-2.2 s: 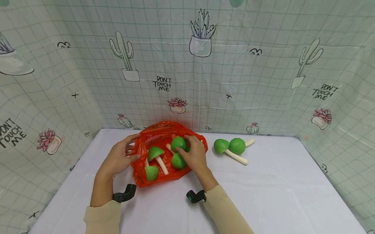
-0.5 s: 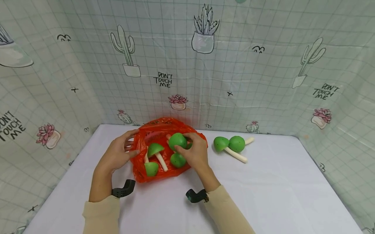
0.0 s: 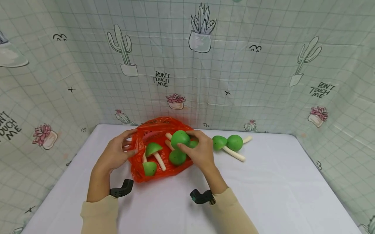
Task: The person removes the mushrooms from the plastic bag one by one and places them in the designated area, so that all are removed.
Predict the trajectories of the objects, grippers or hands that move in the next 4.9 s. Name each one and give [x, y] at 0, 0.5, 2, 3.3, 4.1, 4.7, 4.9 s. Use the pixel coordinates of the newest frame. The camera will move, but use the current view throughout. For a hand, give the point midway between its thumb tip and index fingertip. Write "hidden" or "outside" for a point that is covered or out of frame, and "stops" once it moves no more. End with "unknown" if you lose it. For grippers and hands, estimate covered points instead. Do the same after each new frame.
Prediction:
green-capped toy mushroom: [179, 139] [190, 136] [229, 130] [262, 136] [265, 142] [261, 144] [259, 144]
right hand: [184, 137] [194, 135] [235, 130] [268, 135] [270, 141] [265, 142] [263, 143]

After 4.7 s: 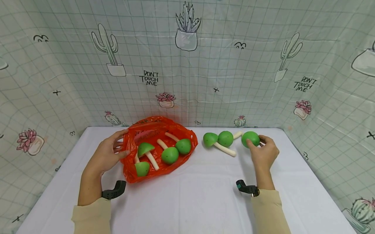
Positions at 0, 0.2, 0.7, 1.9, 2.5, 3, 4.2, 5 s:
green-capped toy mushroom: [250, 138] [248, 139] [243, 141] [242, 144] [244, 145] [245, 146] [248, 148] [249, 149]
right hand: [254, 137] [252, 137] [246, 140] [244, 142] [247, 141] [249, 140] [252, 138] [235, 134]

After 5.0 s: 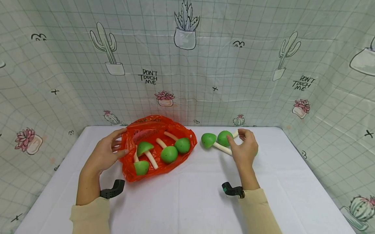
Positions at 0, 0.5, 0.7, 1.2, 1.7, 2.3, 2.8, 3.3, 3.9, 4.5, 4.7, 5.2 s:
right hand: [234, 133] [215, 135] [208, 136] [191, 139] [177, 144] [170, 150] [169, 152] [170, 152] [169, 153] [169, 152] [169, 151] [170, 147]

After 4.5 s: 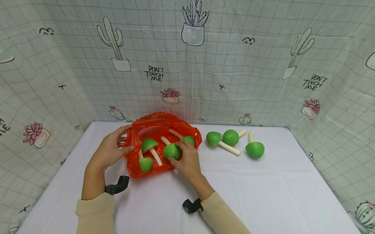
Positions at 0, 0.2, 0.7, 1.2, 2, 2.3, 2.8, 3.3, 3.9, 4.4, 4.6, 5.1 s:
green-capped toy mushroom: [171, 150] [171, 150] [172, 145] [174, 143] [179, 138] [183, 135] [194, 132] [207, 130] [225, 129] [239, 130] [242, 131] [246, 136]
right hand: [174, 150] [174, 149] [175, 145] [178, 142] [183, 137] [188, 135] [198, 132] [211, 130] [228, 129] [243, 129] [246, 131] [249, 135]

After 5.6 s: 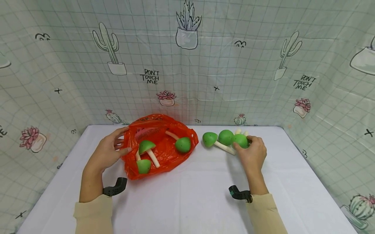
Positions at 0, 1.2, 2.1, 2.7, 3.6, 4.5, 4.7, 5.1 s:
green-capped toy mushroom: [240, 140] [236, 149] stops
right hand: [242, 140] [238, 149] [242, 146] [239, 142] [219, 138] [196, 141] [190, 141] [186, 140]

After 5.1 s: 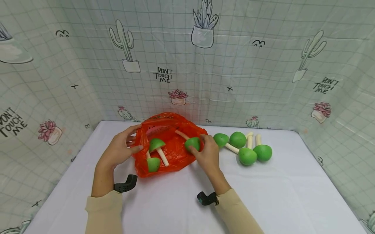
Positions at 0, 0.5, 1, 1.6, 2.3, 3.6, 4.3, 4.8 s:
green-capped toy mushroom: [192, 144] [191, 144] [189, 145] [188, 146] [187, 146] [184, 141] [186, 139] [189, 136]

